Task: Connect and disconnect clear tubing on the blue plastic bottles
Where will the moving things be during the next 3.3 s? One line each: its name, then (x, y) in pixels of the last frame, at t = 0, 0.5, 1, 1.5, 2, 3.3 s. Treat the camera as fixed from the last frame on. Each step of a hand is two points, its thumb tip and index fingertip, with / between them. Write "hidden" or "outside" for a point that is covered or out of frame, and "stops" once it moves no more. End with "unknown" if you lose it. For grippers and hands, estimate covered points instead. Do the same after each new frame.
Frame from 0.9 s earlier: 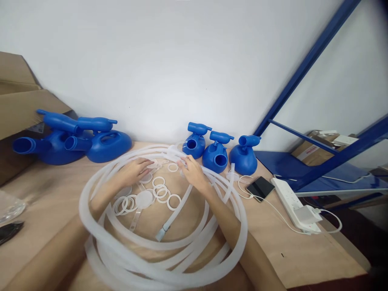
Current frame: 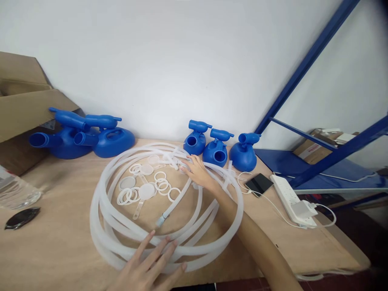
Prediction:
coiled clear tubing: (167, 209) (159, 203) (156, 208) stops
blue plastic bottle: (216, 151) (216, 151) (216, 151) (216, 151) (214, 152) (202, 170)
white plastic ring: (162, 185) (162, 185) (162, 185) (162, 185) (160, 183) (176, 162)
left hand: (158, 285)/(186, 267) (159, 254)/(168, 232) (150, 195)/(158, 186) (158, 187)/(159, 189) (163, 188)/(165, 175) (180, 164)/(175, 153)
right hand: (181, 167)/(180, 161) (218, 213)/(214, 189) (212, 236)/(207, 208) (221, 189)/(222, 169) (214, 156)/(220, 147) (179, 171)/(183, 157)

